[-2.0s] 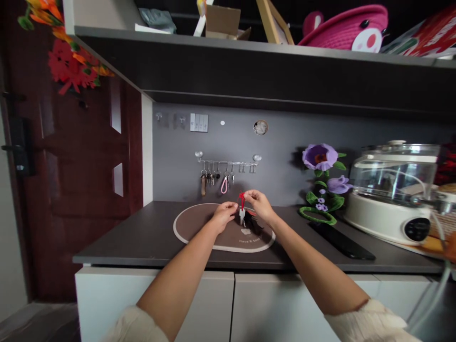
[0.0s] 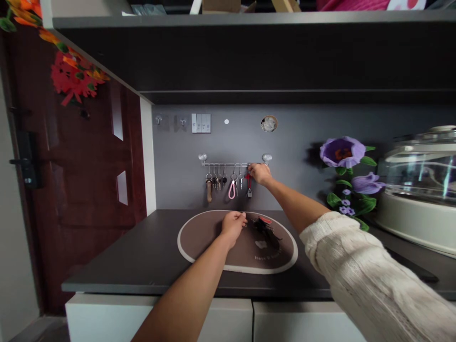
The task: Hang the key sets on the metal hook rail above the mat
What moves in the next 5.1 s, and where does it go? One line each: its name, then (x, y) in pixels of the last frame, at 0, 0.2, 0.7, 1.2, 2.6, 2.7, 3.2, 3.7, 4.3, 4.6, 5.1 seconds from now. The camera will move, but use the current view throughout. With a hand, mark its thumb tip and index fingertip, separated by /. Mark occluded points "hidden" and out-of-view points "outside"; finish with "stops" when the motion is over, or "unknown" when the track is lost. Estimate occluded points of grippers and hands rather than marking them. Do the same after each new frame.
key set with dark brown strap: (268, 234) (268, 234) (268, 234) (268, 236) (264, 233) (264, 232) (262, 225) (266, 218) (265, 206) (264, 193) (259, 186)
left hand: (248, 212)/(246, 219) (247, 211)/(245, 218) (245, 217)/(244, 218) (243, 221)/(244, 218) (242, 218)/(244, 215) (242, 217)/(244, 215) (245, 215)/(246, 214) (248, 213)/(249, 217) stops
right hand: (253, 173)/(248, 171) (254, 174)/(248, 170) (251, 187)/(249, 184) (256, 216)/(253, 217) (252, 214)/(253, 215) (253, 213)/(254, 214) (258, 206)/(257, 208) (263, 200)/(261, 204) (263, 190)/(260, 195) (260, 176)/(260, 181) (259, 171)/(257, 174)

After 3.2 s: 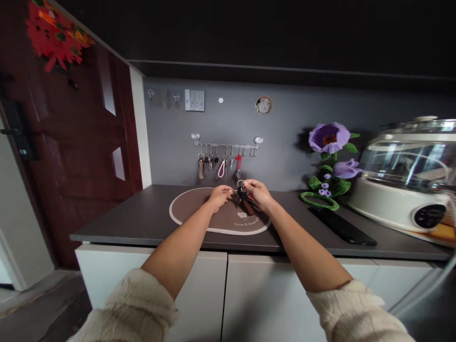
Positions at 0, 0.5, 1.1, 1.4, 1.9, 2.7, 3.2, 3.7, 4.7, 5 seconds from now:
key set with dark brown strap: (244, 198) (247, 192) (248, 182) (250, 171) (247, 166) (243, 169) stops
key ring with black and silver keys: (254, 207) (254, 207) (254, 207) (254, 207) (254, 207) (254, 207) (254, 207) (254, 207) (244, 202) (243, 201)
right hand: (244, 182)/(243, 185) (249, 178)/(247, 182) (249, 169)/(247, 173) (249, 156)/(249, 161) (250, 153)/(248, 156) (248, 160)/(246, 161) (251, 170)/(250, 171) (245, 190)/(244, 191) (241, 201)/(240, 204) (241, 195)/(242, 198)

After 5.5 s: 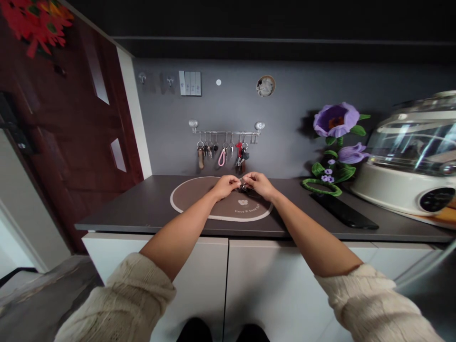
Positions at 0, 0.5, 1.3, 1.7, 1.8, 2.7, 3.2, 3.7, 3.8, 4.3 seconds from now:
key ring with black and silver keys: (242, 186) (240, 182) (245, 176) (249, 161) (250, 158) stops
right hand: (243, 177)/(244, 181) (242, 179)/(242, 180) (249, 166)/(251, 168) (254, 152)/(255, 154) (254, 149)/(255, 150) (251, 148)/(253, 146) (252, 152)/(253, 151) (253, 153)/(254, 155) (254, 155)/(254, 156) (253, 171)/(251, 171)

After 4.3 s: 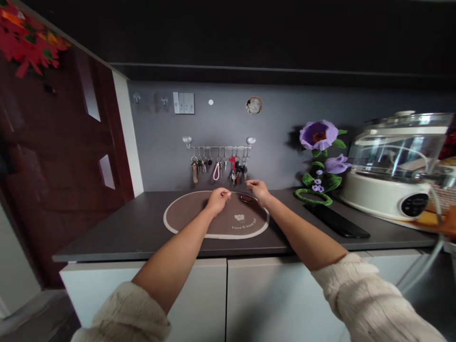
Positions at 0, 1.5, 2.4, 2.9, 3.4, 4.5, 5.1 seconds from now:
small key with orange-red tag: (245, 199) (242, 199) (244, 190) (251, 183) (256, 164) (251, 167) (249, 165)
right hand: (247, 184)/(245, 184) (239, 195)/(241, 196) (245, 182)/(245, 184) (251, 175)/(251, 179) (255, 155)/(255, 158) (250, 159)/(249, 161) (253, 179)/(252, 177)

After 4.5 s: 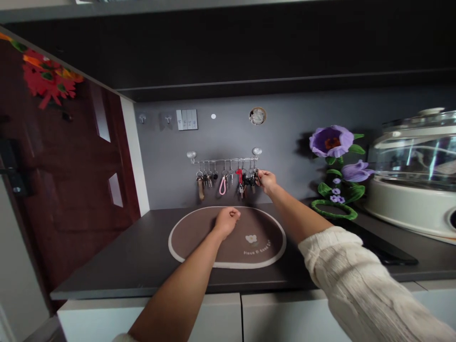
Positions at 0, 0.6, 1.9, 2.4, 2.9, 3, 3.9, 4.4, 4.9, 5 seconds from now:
key set with red ribbon: (240, 181) (240, 181) (240, 181) (239, 175) (241, 173) (242, 172) (240, 190) (240, 220) stops
key set with dark brown strap: (247, 182) (247, 182) (247, 182) (245, 177) (249, 175) (250, 174) (252, 205) (258, 225) stops
key ring with black and silver keys: (253, 182) (253, 182) (253, 182) (249, 175) (253, 174) (254, 172) (243, 184) (240, 226) stops
key set with tan strap: (200, 186) (200, 186) (200, 186) (203, 179) (200, 175) (199, 175) (205, 200) (198, 233) stops
bunch of small keys with black fob: (211, 180) (211, 180) (211, 180) (211, 177) (207, 175) (207, 175) (210, 191) (208, 219) stops
key set with pink loop: (223, 185) (223, 185) (223, 185) (223, 185) (223, 185) (223, 185) (223, 185) (226, 177) (229, 169) (231, 164)
left hand: (239, 214)/(240, 216) (236, 210)/(236, 206) (204, 198)/(188, 186) (219, 177)/(203, 174) (211, 173)/(200, 172) (210, 171)/(199, 170) (219, 193)/(211, 189) (211, 218)/(201, 218) (213, 218)/(204, 222) (212, 216)/(204, 221)
right hand: (257, 170)/(257, 172) (262, 192)/(261, 190) (253, 192)/(263, 178) (232, 178)/(257, 172) (242, 174)/(258, 170) (243, 173)/(259, 168) (241, 194)/(240, 185) unknown

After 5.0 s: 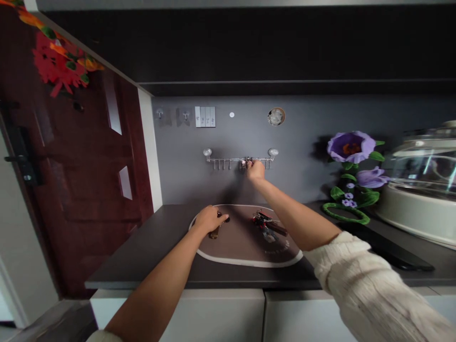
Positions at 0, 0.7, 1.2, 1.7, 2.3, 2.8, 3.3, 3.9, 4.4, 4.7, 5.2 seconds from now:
key set with tan strap: (214, 232) (215, 227) (215, 227) (215, 227) (214, 222) (214, 224) (215, 222) (214, 218) (215, 218) (223, 215) (226, 212)
bunch of small keys with black fob: (224, 218) (225, 227) stops
key set with pink loop: (247, 164) (243, 223) stops
left hand: (229, 215)/(220, 219) (226, 202)/(220, 206) (206, 190)/(205, 211) (212, 193)/(210, 203) (215, 210)/(215, 211) (213, 211)/(215, 213) (214, 206)/(217, 207) (217, 198)/(219, 197) (215, 196)/(217, 195) (215, 198)/(217, 197) (220, 197)/(220, 198)
right hand: (250, 162)/(247, 166) (241, 209)/(246, 212) (270, 188)/(272, 207) (247, 186)/(247, 196) (224, 209)/(221, 208) (224, 213)/(221, 212) (222, 211)/(221, 212) (220, 203)/(220, 204) (223, 202)/(221, 203) (222, 198)/(221, 199) (222, 196)/(222, 198)

